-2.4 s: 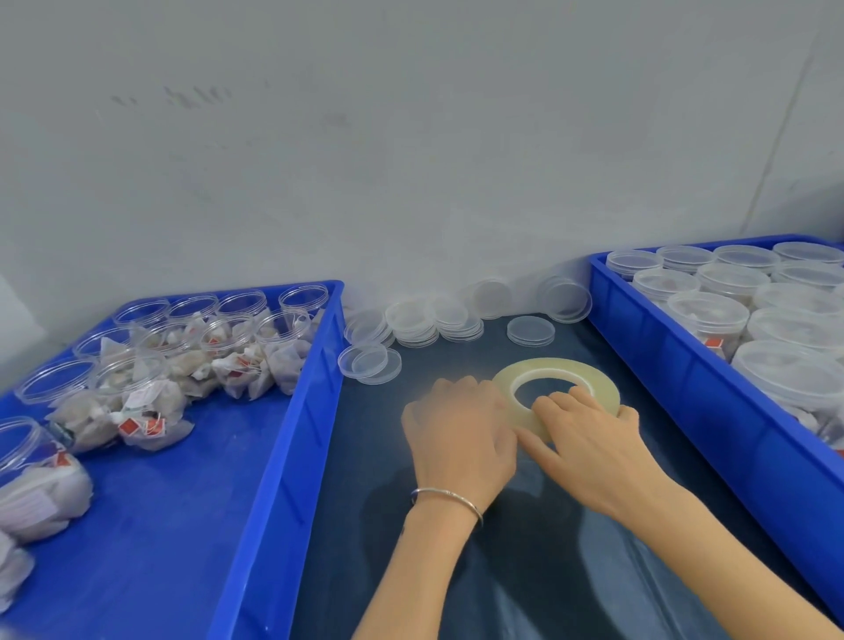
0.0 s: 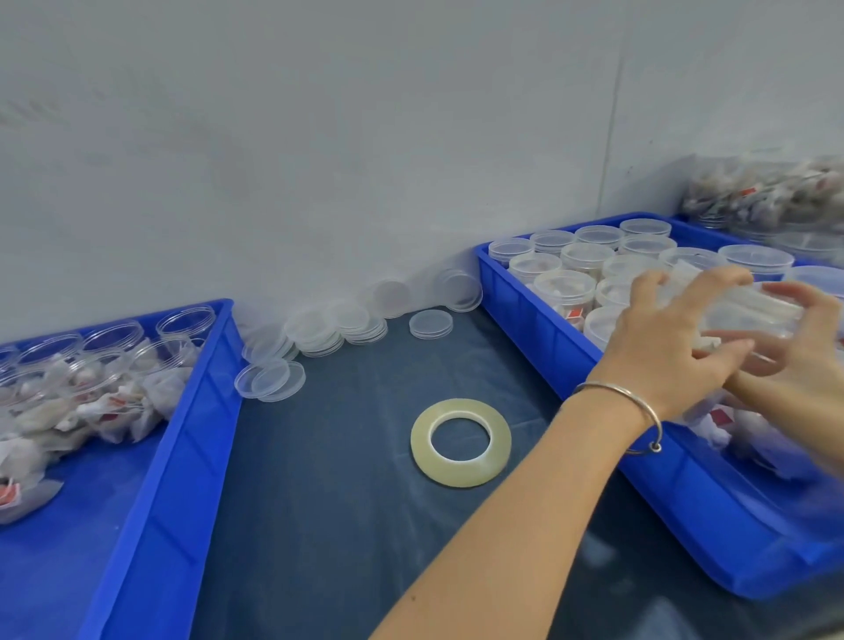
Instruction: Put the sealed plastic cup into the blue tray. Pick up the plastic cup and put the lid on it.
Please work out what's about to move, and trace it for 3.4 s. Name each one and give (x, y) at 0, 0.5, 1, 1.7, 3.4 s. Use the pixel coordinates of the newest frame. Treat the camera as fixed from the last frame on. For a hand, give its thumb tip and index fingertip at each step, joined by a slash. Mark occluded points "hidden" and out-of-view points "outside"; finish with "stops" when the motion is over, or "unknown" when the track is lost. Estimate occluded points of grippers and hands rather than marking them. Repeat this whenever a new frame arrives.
clear plastic cup of sachets: (732, 346) (742, 393) (753, 447) hidden hidden

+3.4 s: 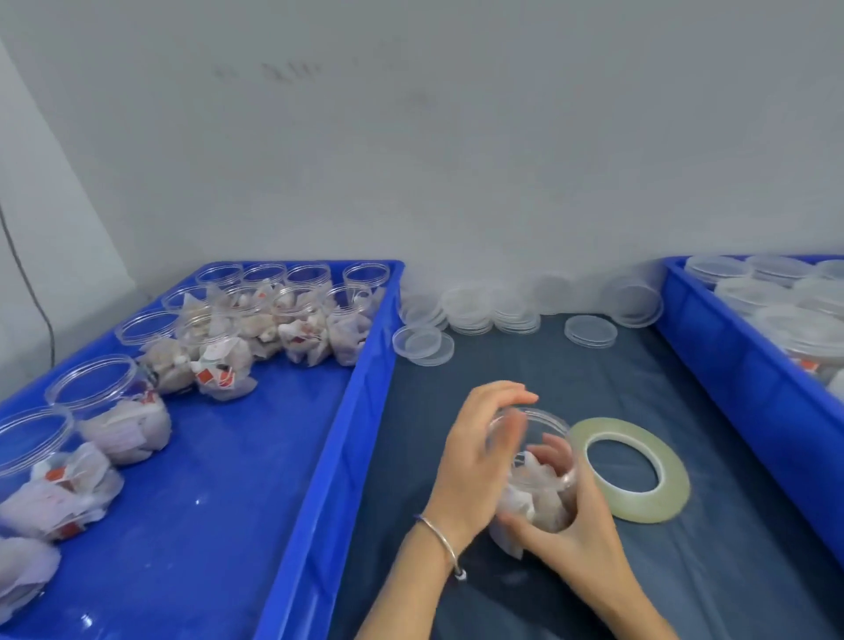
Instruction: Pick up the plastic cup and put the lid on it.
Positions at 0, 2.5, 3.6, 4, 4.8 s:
round translucent lid: (417, 340) (519, 443) (521, 449) (524, 458) (525, 449)
left hand: (534, 411)/(541, 402) (558, 509)/(525, 412) (456, 410)/(530, 377) (560, 482)/(542, 415) (553, 440)/(566, 440)
right hand: (488, 529)/(523, 440) (490, 456)/(485, 418) (490, 466)/(478, 427) (501, 490)/(479, 450) (503, 481)/(481, 410)

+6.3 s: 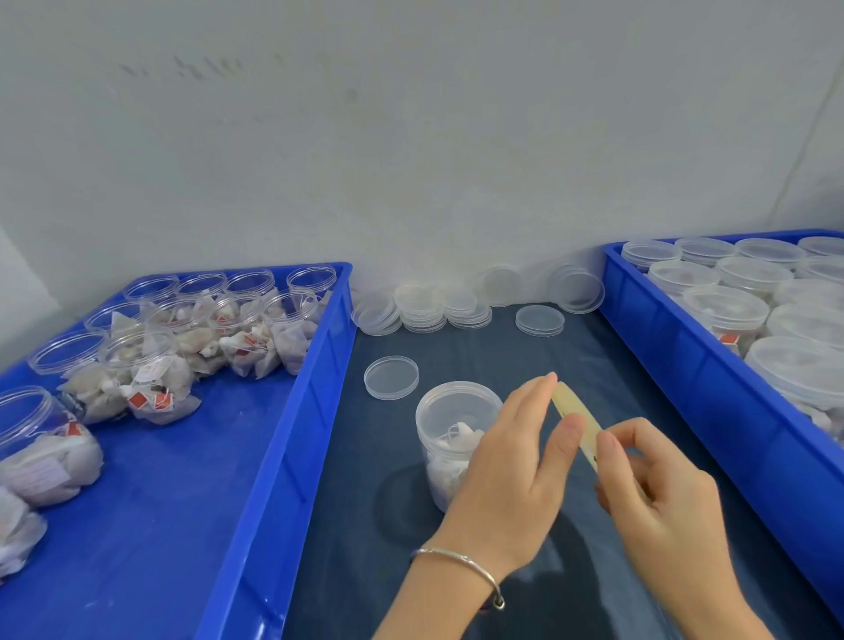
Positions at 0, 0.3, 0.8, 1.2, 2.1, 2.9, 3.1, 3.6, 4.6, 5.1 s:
yellowish tape roll: (583, 429) (576, 433) (578, 448) (576, 449) (572, 459) (575, 439) (564, 465) (604, 424) (575, 423) (574, 421)
left hand: (577, 419)/(557, 365) (572, 424)/(560, 379) (545, 432)/(552, 426) (544, 438)/(546, 435) (561, 449)/(548, 449) (552, 433)/(545, 449) (495, 408)/(495, 421) (423, 468)/(425, 475) (423, 439)/(416, 437) (486, 466)/(435, 425)
right hand: (584, 430)/(591, 473) (575, 437)/(585, 481) (571, 457)/(582, 484) (571, 466)/(584, 489) (569, 471)/(578, 500) (578, 461)/(559, 448) (583, 499)/(571, 408) (540, 447)/(515, 402) (520, 436)/(503, 422) (501, 440)/(480, 402)

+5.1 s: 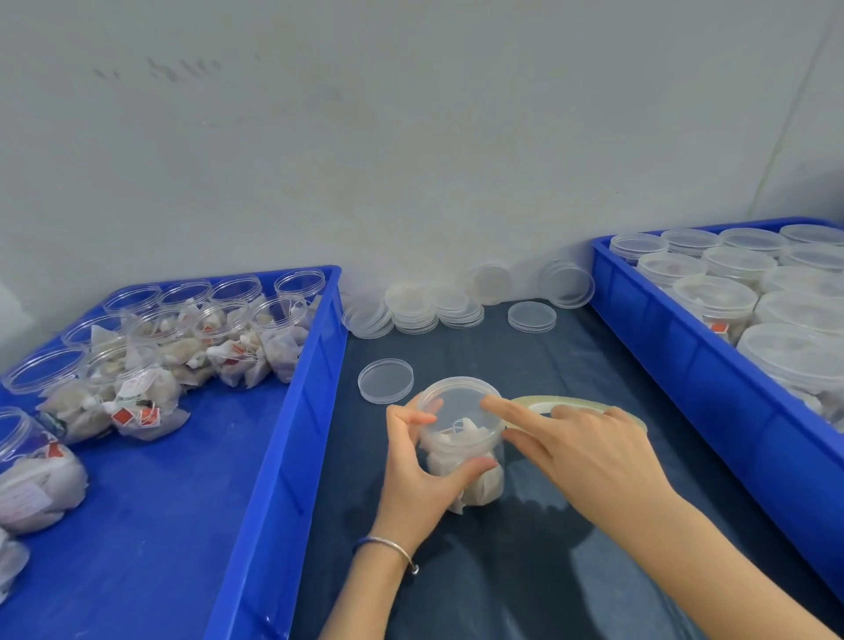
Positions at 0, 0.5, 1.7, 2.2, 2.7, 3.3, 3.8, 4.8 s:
yellowish tape roll: (575, 417) (575, 466) (496, 356) (541, 382) (542, 445) (561, 355) (499, 381) (527, 368)
clear plastic cup of sachets: (463, 453) (467, 453) (462, 453) (463, 447) (451, 461) (450, 464) (452, 464) (453, 457)
round translucent lid: (459, 410) (463, 410) (458, 412) (459, 405) (444, 420) (444, 422) (448, 421) (440, 408)
left hand: (489, 467)/(434, 428) (473, 470)/(427, 422) (453, 470)/(424, 407) (458, 458)/(429, 398) (489, 463)/(432, 392) (476, 474)/(438, 394) (462, 484)/(453, 386) (498, 404)/(477, 388)
right hand: (503, 440)/(479, 402) (583, 468)/(616, 490) (483, 377)/(508, 376) (511, 397)/(530, 396) (531, 449)/(572, 468) (538, 392)/(570, 379) (481, 396)/(508, 394) (507, 393)/(529, 390)

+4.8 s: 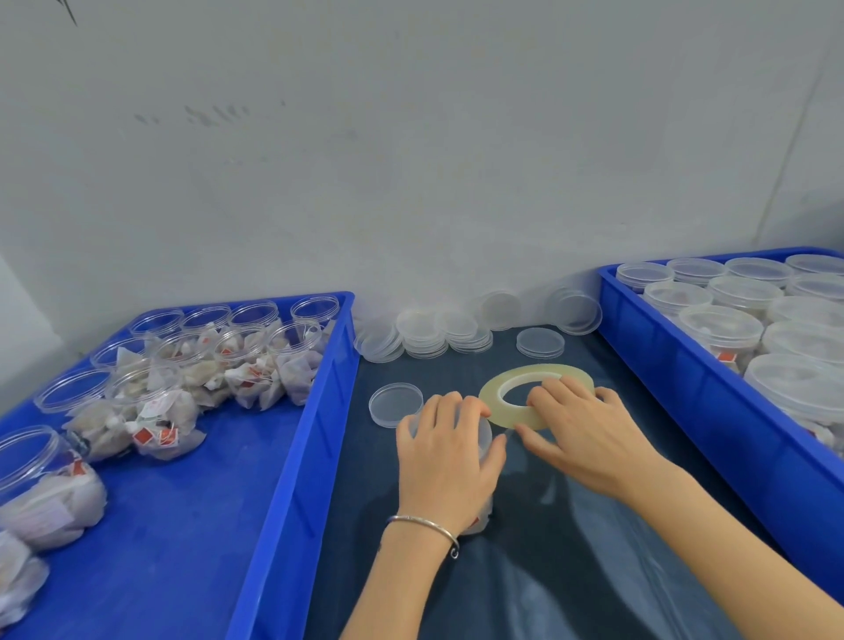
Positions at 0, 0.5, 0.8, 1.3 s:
clear plastic cup of sachets: (462, 482) (463, 484) (450, 468) (453, 466)
left hand: (506, 430)/(485, 413) (491, 429)/(487, 414) (491, 439)/(490, 430) (492, 436)/(493, 428)
right hand: (514, 419)/(537, 416) (495, 417)/(517, 420) (500, 416)/(516, 415) (506, 434)/(529, 435)

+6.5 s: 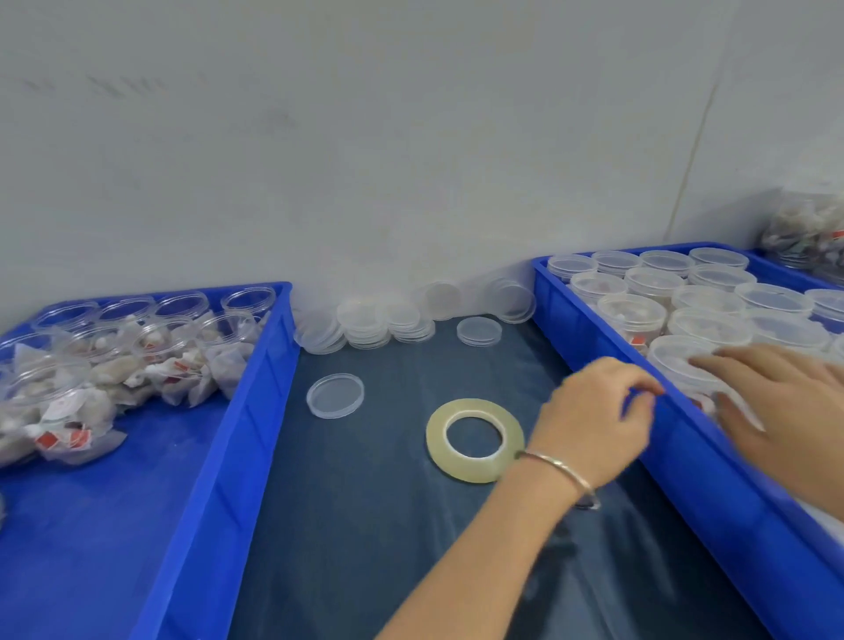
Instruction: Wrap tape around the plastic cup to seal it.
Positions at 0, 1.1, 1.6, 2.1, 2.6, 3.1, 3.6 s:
clear plastic cup of sachets: hidden outside (129, 358) (414, 471) (405, 485) (405, 485) (412, 466)
round translucent lid: (335, 395) (335, 395) (335, 395) (334, 393) (361, 366) (418, 396) (418, 424)

